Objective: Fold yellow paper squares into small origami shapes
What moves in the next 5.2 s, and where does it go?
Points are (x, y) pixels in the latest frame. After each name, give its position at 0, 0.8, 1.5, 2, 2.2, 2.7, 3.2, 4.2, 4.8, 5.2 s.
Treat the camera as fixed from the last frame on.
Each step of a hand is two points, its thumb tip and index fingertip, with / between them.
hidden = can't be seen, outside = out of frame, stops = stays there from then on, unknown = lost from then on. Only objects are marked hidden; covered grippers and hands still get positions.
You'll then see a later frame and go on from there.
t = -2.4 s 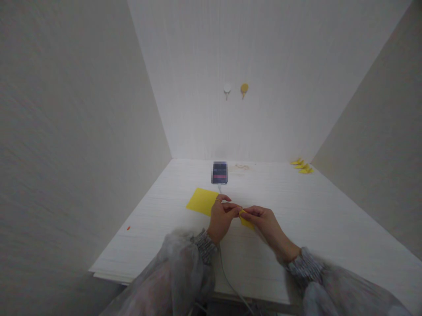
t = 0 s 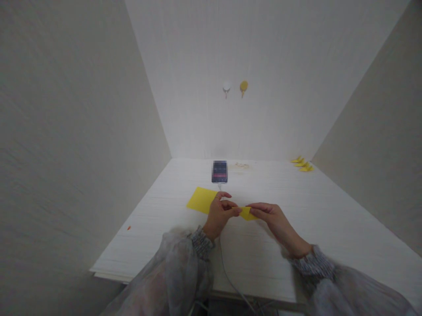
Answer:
folded yellow origami paper: (247, 214) (247, 215) (248, 215) (248, 218) (249, 218) (250, 220) (255, 219) (253, 219) (251, 222) (247, 219)
left hand: (241, 210)/(230, 198) (242, 210)/(230, 199) (242, 210)/(231, 200) (242, 209)/(231, 201) (241, 208)/(231, 201) (243, 211)/(232, 201) (237, 204)/(228, 197) (240, 207)/(234, 198) (243, 217)/(236, 202) (245, 220)/(237, 204)
right hand: (251, 209)/(246, 207) (250, 208)/(245, 210) (247, 210)/(244, 212) (246, 212)/(245, 215) (247, 212)/(246, 215) (246, 214)/(245, 217) (249, 213)/(249, 216) (248, 213)/(247, 217) (246, 216)/(248, 220) (247, 213)/(247, 207)

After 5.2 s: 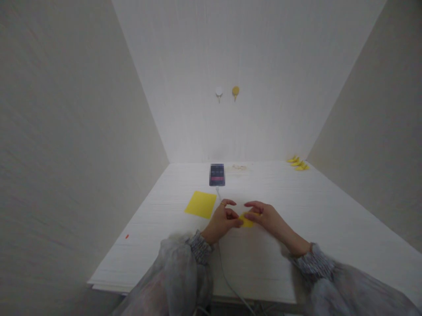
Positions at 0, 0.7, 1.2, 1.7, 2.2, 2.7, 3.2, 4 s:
folded yellow origami paper: (246, 221) (242, 224) (240, 227) (240, 227) (241, 228) (243, 228) stops
left hand: (244, 222)/(235, 206) (241, 222)/(237, 211) (239, 226)/(237, 219) (237, 226)/(237, 221) (237, 226)/(239, 223) (238, 226)/(241, 227) (239, 233)/(242, 233) (243, 236)/(242, 236)
right hand: (246, 215)/(245, 209) (242, 223)/(245, 216) (245, 225)/(243, 221) (246, 227)/(245, 223) (247, 227)/(244, 221) (249, 227)/(243, 232) (251, 232)/(246, 236) (254, 235)/(242, 233)

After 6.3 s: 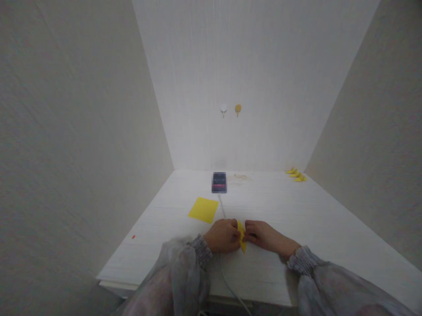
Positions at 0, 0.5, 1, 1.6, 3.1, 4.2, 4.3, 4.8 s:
folded yellow origami paper: (242, 234) (243, 236) (241, 217) (239, 220) stops
left hand: (241, 242)/(240, 241) (245, 243)/(243, 231) (245, 221)/(237, 210) (238, 216)/(238, 215) (239, 217)/(242, 218) (242, 224)/(244, 217) stops
right hand: (244, 238)/(246, 242) (244, 230)/(243, 234) (244, 213)/(246, 210) (244, 223)/(240, 217) (247, 226)/(242, 227) (248, 224)/(247, 225) (249, 224)/(247, 225) (248, 220)/(249, 224)

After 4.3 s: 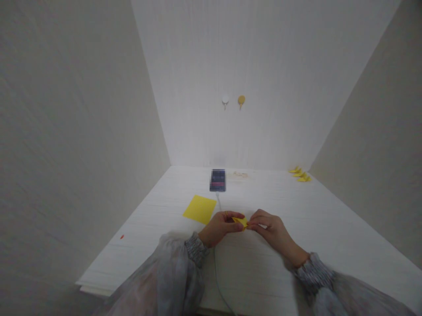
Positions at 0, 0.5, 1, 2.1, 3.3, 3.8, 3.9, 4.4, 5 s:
left hand: (242, 227)/(244, 217) (244, 229)/(245, 217) (244, 223)/(240, 218) (239, 226)/(248, 220) (238, 226)/(246, 219) (242, 226)/(247, 219) (243, 227)/(248, 219) (241, 219)/(245, 222) (240, 216)/(243, 218)
right hand: (249, 226)/(247, 227) (249, 222)/(250, 227) (243, 223)/(242, 224) (244, 224)/(238, 221) (244, 220)/(239, 219) (244, 218)/(240, 218) stops

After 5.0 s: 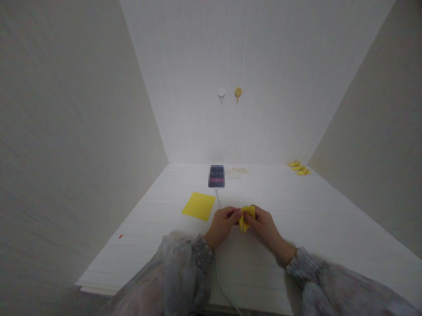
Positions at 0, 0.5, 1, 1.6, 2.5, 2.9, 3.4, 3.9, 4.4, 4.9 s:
left hand: (242, 212)/(245, 213) (243, 214)/(245, 214) (244, 215)/(245, 217) (245, 217)/(246, 220) (247, 219)/(250, 223) (248, 219)/(250, 223) (247, 219)/(249, 222) (248, 220)/(250, 224) (245, 216)/(249, 218) (245, 221)/(247, 219)
right hand: (244, 213)/(243, 215) (246, 213)/(245, 219) (245, 212)/(244, 211) (248, 211)/(245, 212) (250, 209)/(247, 213) (254, 207)/(249, 211) (246, 212)/(245, 217) (247, 211)/(246, 217) (246, 213)/(245, 218) (244, 214)/(245, 219)

